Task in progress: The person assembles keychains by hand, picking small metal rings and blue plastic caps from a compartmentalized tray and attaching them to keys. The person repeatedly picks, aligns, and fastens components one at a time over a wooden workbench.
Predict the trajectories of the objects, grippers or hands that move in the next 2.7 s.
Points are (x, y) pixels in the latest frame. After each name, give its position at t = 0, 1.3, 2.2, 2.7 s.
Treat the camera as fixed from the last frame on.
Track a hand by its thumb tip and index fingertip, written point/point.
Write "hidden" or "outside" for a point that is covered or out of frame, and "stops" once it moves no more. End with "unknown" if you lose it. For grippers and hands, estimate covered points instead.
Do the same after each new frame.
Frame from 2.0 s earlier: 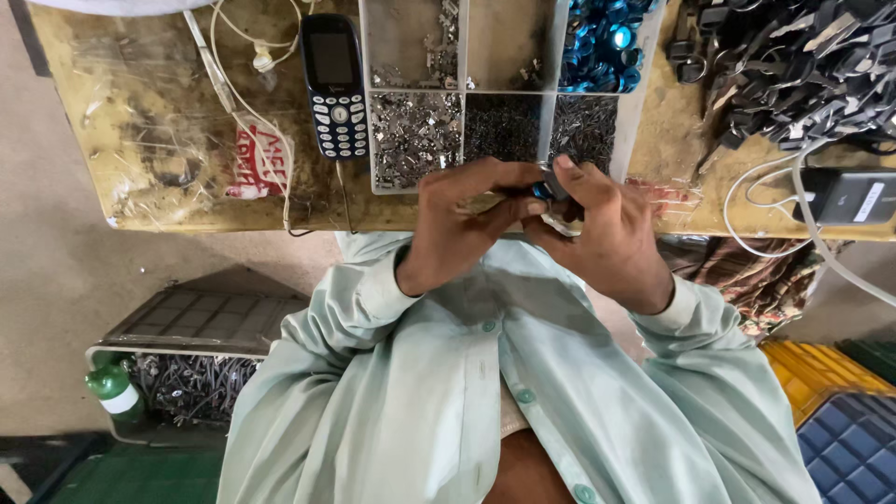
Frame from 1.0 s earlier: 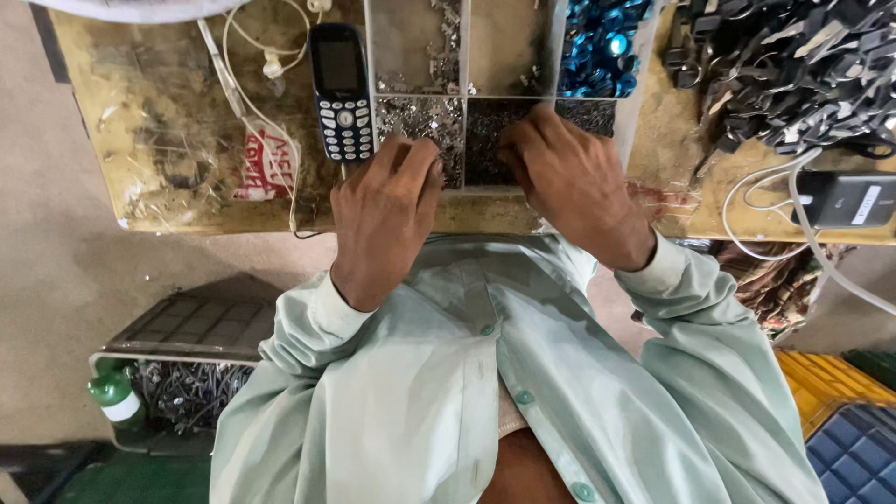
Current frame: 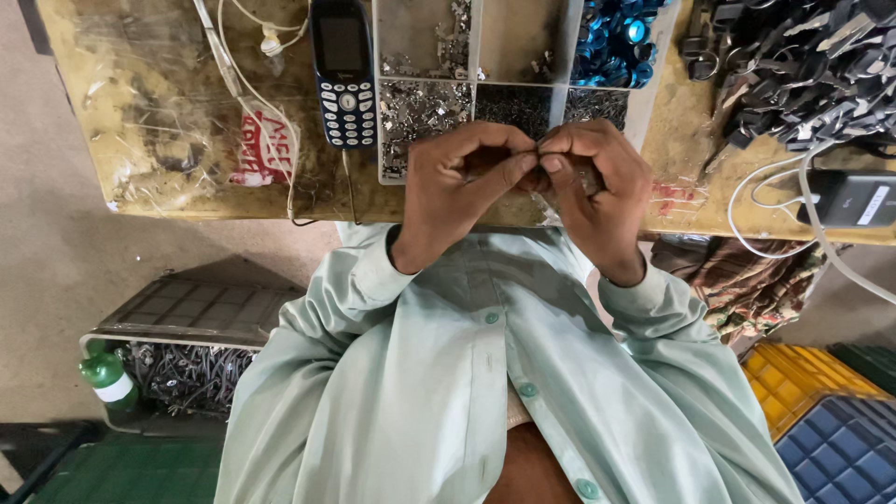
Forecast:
small metal clip with spring: (536, 153) (540, 184) (549, 169) (551, 170)
left hand: (527, 160)/(529, 148) (531, 193)/(546, 184) (539, 175)/(540, 167) (537, 172)/(543, 166)
right hand: (553, 150)/(558, 144) (550, 169)/(571, 139) (591, 159)/(599, 148) (560, 177)/(567, 171)

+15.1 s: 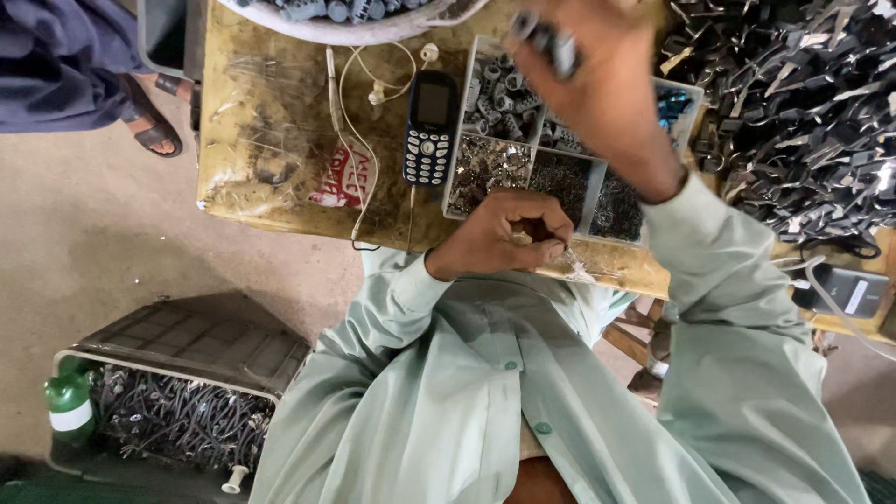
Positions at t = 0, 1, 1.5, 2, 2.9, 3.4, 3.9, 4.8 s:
small metal clip with spring: (566, 245) (568, 251) (569, 249) (571, 249) (569, 244) (557, 208) (560, 225) (560, 225)
left hand: (557, 249)/(560, 240) (556, 252)/(561, 243) (558, 251)/(561, 243) (562, 255)/(564, 246) (560, 244)/(559, 243) (549, 211)/(553, 211) (553, 225)/(555, 225) (554, 229)/(556, 226)

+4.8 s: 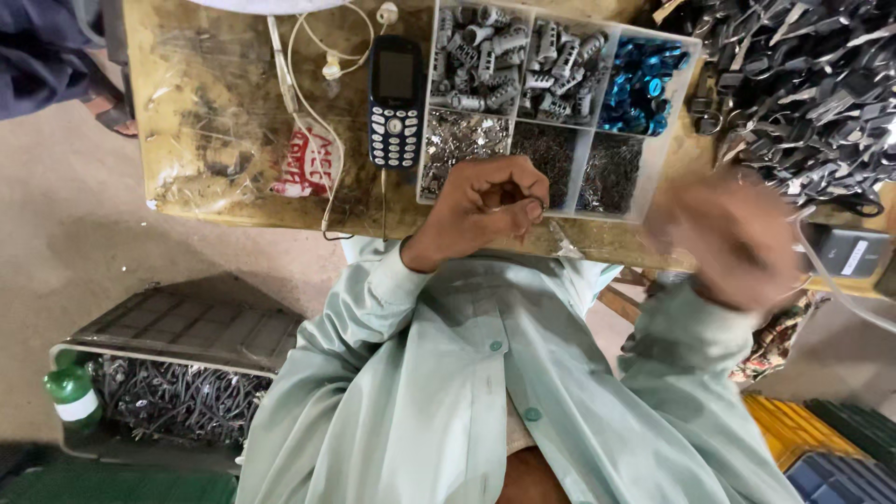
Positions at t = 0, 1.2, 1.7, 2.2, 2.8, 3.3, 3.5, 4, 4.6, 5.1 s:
small metal clip with spring: (542, 204) (560, 197) (556, 205) hidden hidden hidden hidden hidden hidden hidden
grey lock cylinder: hidden (573, 197) (570, 202) (576, 196) (561, 199) (562, 206) (572, 200) (542, 188) (559, 210) hidden
shiny blue cap: hidden hidden hidden hidden (652, 119) (563, 204) (578, 197) (549, 182) (565, 211) hidden
black-headed key: hidden hidden hidden hidden hidden hidden (720, 123) (725, 95) (618, 215) (730, 154)
left hand: (535, 210)/(538, 207) (553, 200)/(548, 203) (551, 204)/(544, 208) (582, 211)/(582, 182) (541, 216)/(560, 202) (540, 214)/(566, 194) (553, 216)/(578, 187) (538, 188)/(564, 162) (543, 221)/(568, 190) (516, 193)/(510, 169)
right hand: (633, 171)/(638, 146) (588, 187)/(574, 172) (585, 200)/(570, 179) (577, 205)/(589, 174) (650, 126)/(667, 122) (576, 211)/(585, 195) (571, 209)/(584, 178) (707, 107)/(717, 99) (607, 206)/(625, 184) (706, 192)/(732, 155)

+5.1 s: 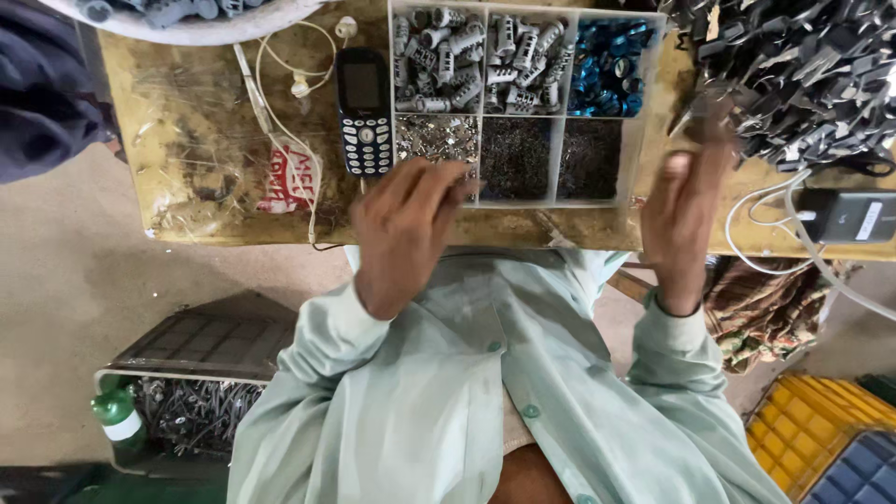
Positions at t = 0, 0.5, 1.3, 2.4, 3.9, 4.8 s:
black-headed key: (696, 119) (645, 116) stops
small metal clip with spring: hidden (439, 188) (510, 172) (510, 172) (526, 173) (506, 188)
left hand: (482, 186)/(471, 162) (440, 185)/(428, 173) (498, 174)/(502, 160) (499, 179)/(502, 155) (511, 175)/(523, 170) (500, 192)/(505, 191)
right hand: (682, 161)/(705, 119) (508, 169)/(510, 155) (542, 163)/(528, 165) (522, 178)/(521, 168) (538, 180)/(549, 172) (524, 89)/(537, 52)

